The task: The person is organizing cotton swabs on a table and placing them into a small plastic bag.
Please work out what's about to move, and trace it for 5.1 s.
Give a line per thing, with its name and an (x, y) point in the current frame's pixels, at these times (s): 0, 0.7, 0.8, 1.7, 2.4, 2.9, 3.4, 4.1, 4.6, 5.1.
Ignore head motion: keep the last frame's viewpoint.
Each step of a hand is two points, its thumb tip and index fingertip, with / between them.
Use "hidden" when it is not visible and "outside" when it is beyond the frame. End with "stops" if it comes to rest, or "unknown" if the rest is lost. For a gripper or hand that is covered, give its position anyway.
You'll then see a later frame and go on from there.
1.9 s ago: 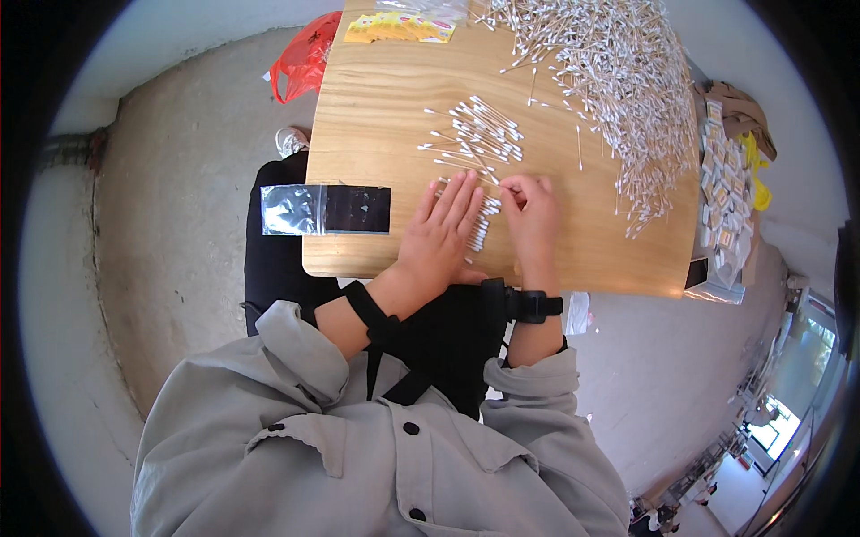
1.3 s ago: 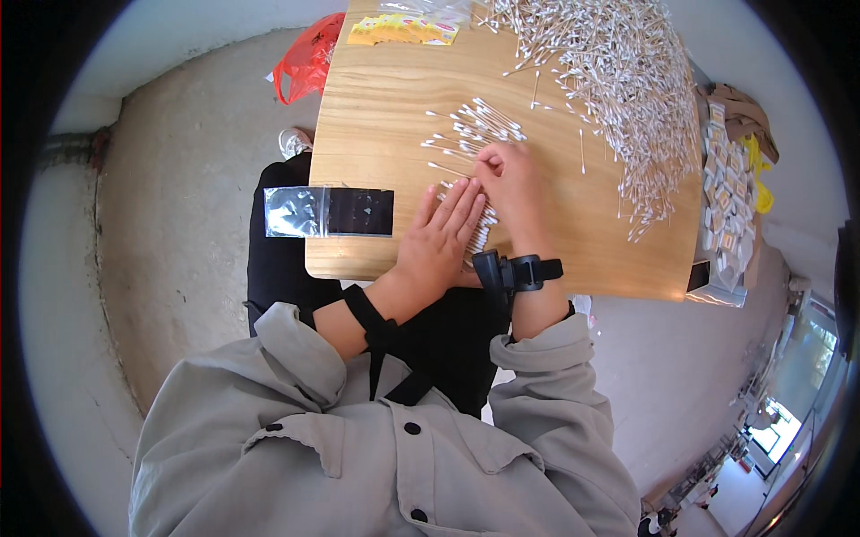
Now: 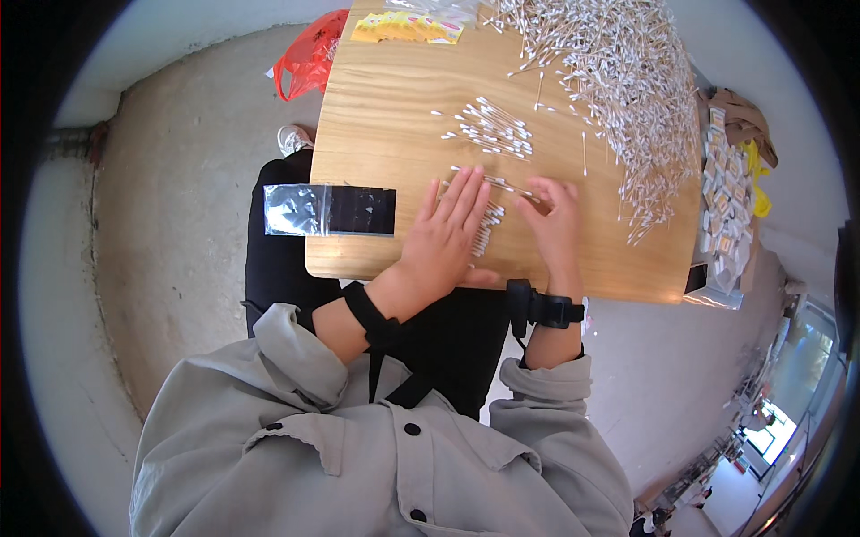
row of cotton swabs: (485, 226) hidden hidden hidden (470, 224) (470, 224) (470, 224) (470, 224) (474, 221) (483, 200)
right hand: (523, 195)/(531, 185) (543, 201)/(546, 198) (552, 202)/(554, 199) (506, 170)/(506, 163) (567, 193)/(574, 185) (492, 165)/(498, 153) (505, 168)/(509, 163) (494, 191)/(498, 186) (541, 174)/(542, 168) (537, 174)/(536, 168)

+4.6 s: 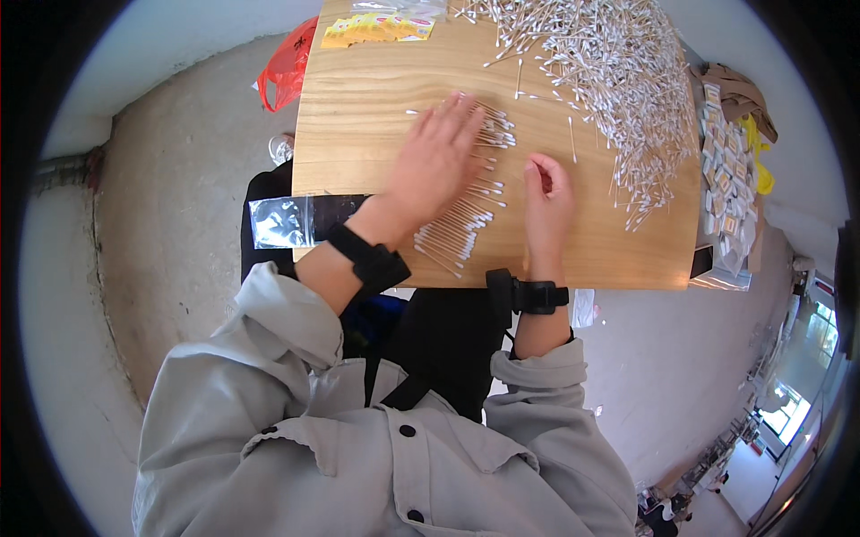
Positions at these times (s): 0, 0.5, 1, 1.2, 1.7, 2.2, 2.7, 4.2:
row of cotton swabs: (457, 222) (465, 199) (472, 178) (471, 174) (475, 174) (474, 171) (466, 171) (491, 171)
right hand: (529, 166)/(531, 159) (526, 166)/(525, 160) (529, 166)/(527, 160) (555, 155)/(550, 143) (555, 136)/(534, 116) (521, 140)/(525, 131) (501, 137)/(506, 131) (530, 86)/(540, 92)

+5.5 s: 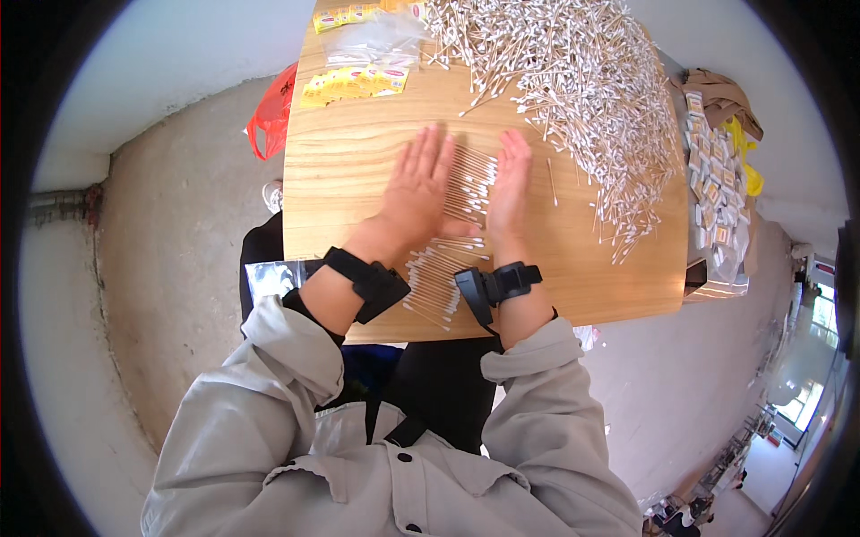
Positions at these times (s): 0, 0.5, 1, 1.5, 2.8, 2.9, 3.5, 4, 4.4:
row of cotton swabs: (460, 215) (458, 228) (461, 232) (450, 233) (448, 225) (449, 225) (447, 224) (447, 224) (455, 229)
left hand: (475, 233)/(449, 136) (463, 259)/(447, 154) (470, 275)/(464, 174) unknown
right hand: (523, 147)/(509, 128) (540, 187)/(523, 161) (532, 180)/(514, 154) (523, 200)/(504, 174) (506, 262)/(501, 225) (501, 259)/(497, 223) (523, 245)/(521, 214) (525, 209)/(517, 183) (540, 204)/(522, 177)

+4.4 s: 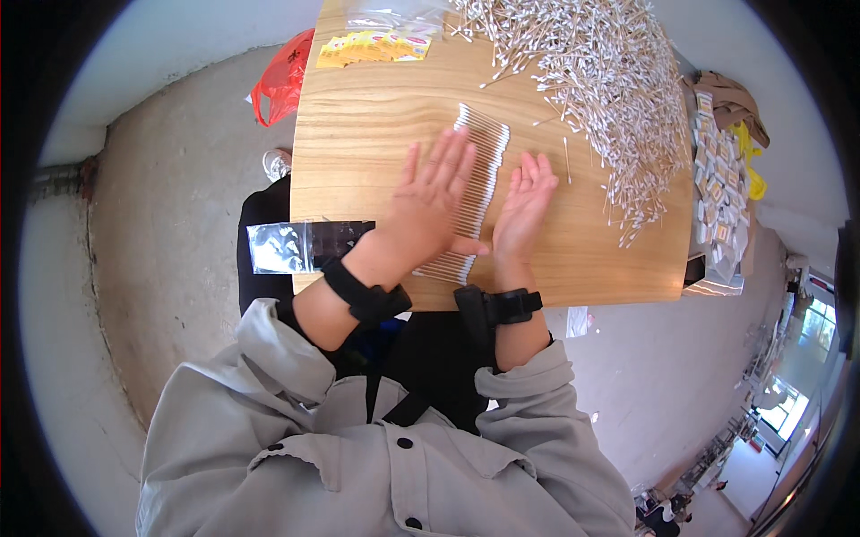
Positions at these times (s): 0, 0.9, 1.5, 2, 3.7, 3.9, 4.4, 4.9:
small bunch of loose cotton swabs: hidden hidden hidden (509, 61) (504, 110) (504, 117) (507, 104) (498, 116)
left hand: (481, 255)/(464, 146) (489, 216)/(468, 113) (485, 206)/(476, 105) unknown
right hand: (558, 180)/(539, 154) (545, 122)/(527, 105) (550, 116)/(534, 102) (498, 62)/(529, 61) (531, 101)/(533, 98) (497, 76)/(508, 80) (521, 63)/(524, 68) (526, 112)/(534, 102)

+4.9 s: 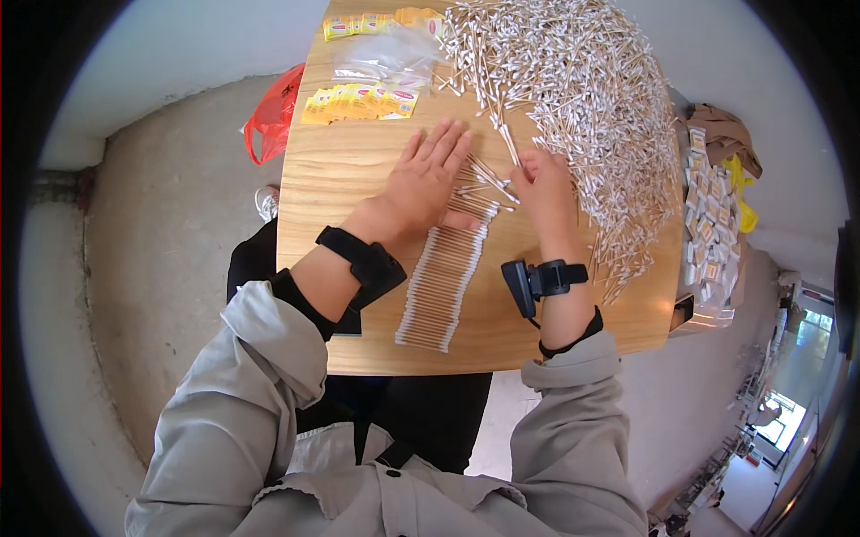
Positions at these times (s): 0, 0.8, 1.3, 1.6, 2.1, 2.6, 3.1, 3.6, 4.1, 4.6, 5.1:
left hand: (476, 221)/(467, 133) (452, 173)/(466, 138) (449, 171)/(451, 164) (451, 173)/(455, 163) (474, 217)/(468, 150) (454, 154)/(450, 149) (485, 219)/(488, 166) (493, 234)/(489, 155) (500, 236)/(495, 154) (478, 222)/(470, 140) (482, 220)/(465, 135)
right hand: (515, 169)/(524, 157) (509, 178)/(510, 165) (514, 178)/(515, 170) (522, 174)/(528, 162) (510, 185)/(513, 177) (510, 190)/(512, 185) (509, 172)/(521, 161) (513, 175)/(514, 168) (506, 167)/(508, 159) (505, 176)/(508, 169) (525, 177)/(528, 167)

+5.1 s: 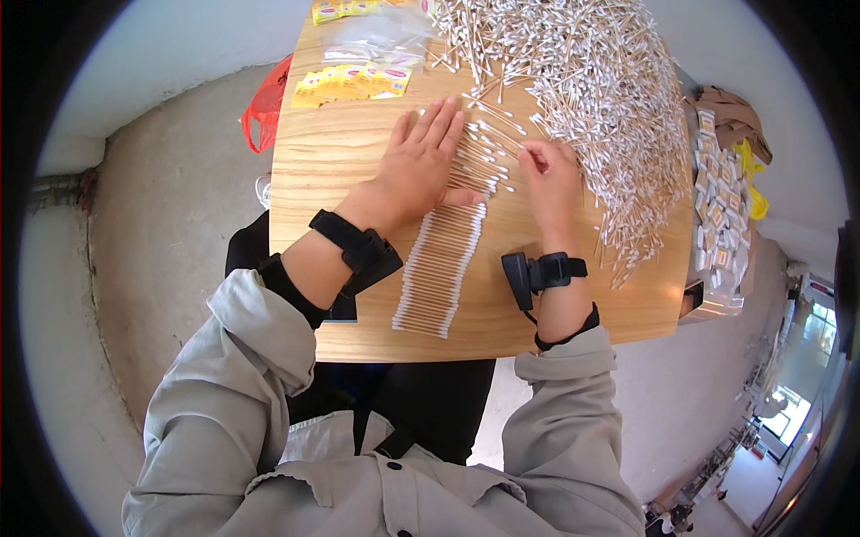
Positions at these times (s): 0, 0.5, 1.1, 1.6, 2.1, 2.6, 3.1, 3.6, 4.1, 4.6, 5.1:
row of cotton swabs: (445, 247) (446, 249) (447, 252) (450, 250) (446, 246) (447, 244) (447, 242) (454, 241) (457, 238) stops
right hand: (525, 154)/(528, 145) (525, 156)/(528, 146) (506, 141)/(506, 132) (542, 152)/(546, 137) (503, 161)/(511, 152) (508, 156)/(511, 152) (504, 158)/(504, 154) (538, 170)/(533, 154) (547, 166)/(535, 144) (491, 192)/(495, 185) (490, 190)/(495, 186)

